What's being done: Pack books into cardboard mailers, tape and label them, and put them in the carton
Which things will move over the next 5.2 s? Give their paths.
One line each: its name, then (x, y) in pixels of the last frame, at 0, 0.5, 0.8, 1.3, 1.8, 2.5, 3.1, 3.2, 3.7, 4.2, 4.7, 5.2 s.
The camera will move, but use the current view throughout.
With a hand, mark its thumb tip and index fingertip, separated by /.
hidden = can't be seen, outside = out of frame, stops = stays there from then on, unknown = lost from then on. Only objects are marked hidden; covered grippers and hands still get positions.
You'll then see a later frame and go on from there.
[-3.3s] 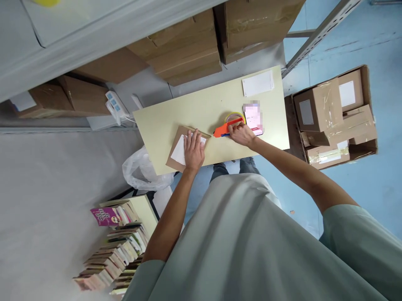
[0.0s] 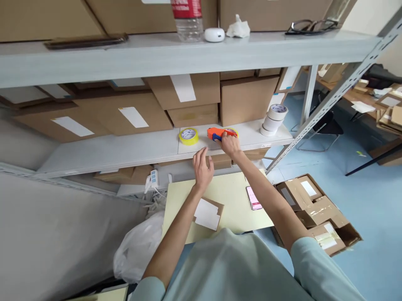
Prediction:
small cardboard mailer box: (208, 213) (208, 213) (207, 213) (211, 204) (211, 210) (211, 210) (218, 197) stops
left hand: (209, 157)/(208, 147) (190, 187)/(190, 185) (195, 194)/(196, 198) (193, 199)/(195, 204) (195, 210)/(195, 212) (196, 208)/(198, 213) (202, 211)/(204, 206) (199, 207)/(199, 201) (246, 184)/(245, 179) (248, 182)/(245, 176) (249, 176)/(246, 175) (247, 168)/(246, 173)
right hand: (216, 140)/(224, 137) (222, 168)/(228, 165) (222, 198)/(224, 207) (228, 205)/(225, 208) (223, 205)/(226, 208) unknown

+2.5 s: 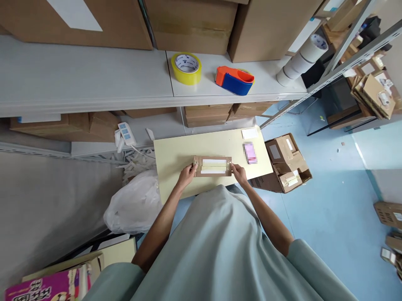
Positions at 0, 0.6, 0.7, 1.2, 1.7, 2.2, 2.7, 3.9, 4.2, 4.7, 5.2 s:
small cardboard mailer box: (212, 166) (217, 154) stops
white shipping label: (249, 133) (249, 133) (249, 133) (249, 133) (249, 131) (250, 130) (251, 127) (237, 133) (234, 132) (245, 134) (263, 147)
left hand: (197, 165)/(198, 169) (201, 168)/(202, 163) (199, 164)/(197, 158) (243, 141)/(240, 137) (243, 140)/(240, 134) (245, 133)/(242, 132) (246, 125)/(244, 131) (229, 131)/(230, 134) (226, 129)/(228, 132) (239, 133)/(237, 135) (256, 150)/(255, 145)

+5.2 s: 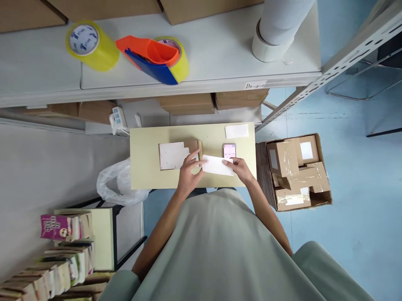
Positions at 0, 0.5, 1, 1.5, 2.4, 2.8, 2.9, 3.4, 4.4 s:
white shipping label: (218, 166) (231, 174) (227, 180) (213, 185) (136, 194) (90, 202) (83, 203) (66, 205) (66, 205)
left hand: (206, 168)/(207, 160) (209, 182)/(209, 186) (212, 193)/(211, 198) (195, 198)/(198, 202) (106, 211)/(109, 212) (55, 221)/(69, 219) (49, 224)/(63, 220) (35, 224)/(52, 222) (30, 224)/(47, 223)
right hand: (223, 160)/(228, 168) (240, 170)/(248, 177) (232, 176)/(238, 177) (219, 180)/(221, 173) (144, 187)/(158, 177) (96, 196)/(118, 182) (88, 197)/(112, 183) (66, 202)/(96, 185) (77, 197)/(93, 182)

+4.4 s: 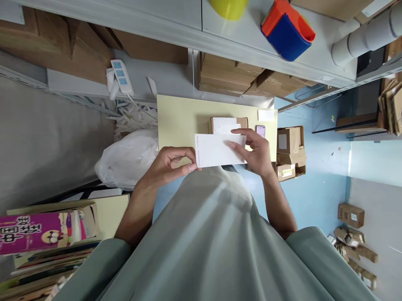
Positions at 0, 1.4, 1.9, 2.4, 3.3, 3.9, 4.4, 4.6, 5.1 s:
white shipping label: (220, 150) (207, 138) (219, 140) (229, 142) (250, 136) (253, 138) (246, 138) (244, 139) (240, 143)
left hand: (201, 165)/(196, 170) (199, 149)/(198, 151) unknown
right hand: (228, 143)/(229, 133) (202, 148)/(205, 153) (232, 144)/(232, 150) (240, 145)/(239, 150) (256, 146)/(254, 149) (247, 151)/(244, 150) (258, 138)/(254, 142) (255, 138)/(251, 143) (251, 144)/(250, 149)

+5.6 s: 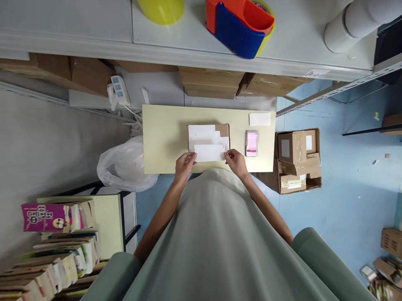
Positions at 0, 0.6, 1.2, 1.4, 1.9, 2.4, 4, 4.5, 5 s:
small cardboard mailer box: (209, 139) (209, 139) (209, 139) (209, 139) (209, 139) (209, 139) (207, 138) (204, 138) (211, 152)
white shipping label: (210, 153) (208, 142) (208, 142) (208, 142) (209, 142) (208, 143) (208, 142) (205, 142) (214, 159)
left hand: (198, 153)/(196, 154) (196, 140)/(197, 143) (195, 140)/(196, 141) (195, 140)/(196, 141) (195, 141)/(196, 141) (195, 141)/(196, 142) (196, 147)/(191, 145) (197, 146)/(190, 145) unknown
right hand: (223, 152)/(225, 157) (221, 141)/(221, 145) (221, 140)/(220, 144) (221, 141)/(221, 143) (219, 135)/(219, 135) (202, 135)/(204, 136) (219, 134)/(218, 139) unknown

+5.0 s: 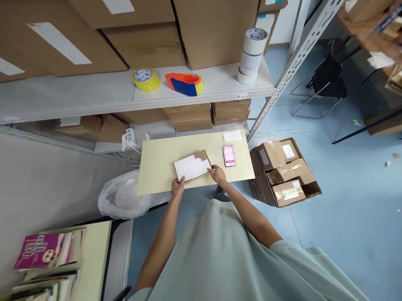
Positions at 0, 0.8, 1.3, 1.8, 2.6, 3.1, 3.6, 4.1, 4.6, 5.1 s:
small cardboard mailer box: (192, 166) (251, 203) (299, 166) (305, 141) (297, 144) (293, 146) (293, 146) hidden hidden hidden
white shipping label: (193, 170) (256, 212) hidden hidden hidden hidden hidden hidden hidden hidden
right hand: (209, 169)/(210, 168) (271, 191)/(268, 196) (328, 172)/(318, 174) (332, 148)/(321, 150) (322, 151)/(312, 155) (318, 157)/(306, 162) (274, 158)/(265, 159) (159, 235)/(163, 224) (65, 290)/(84, 274) outside/(19, 291)

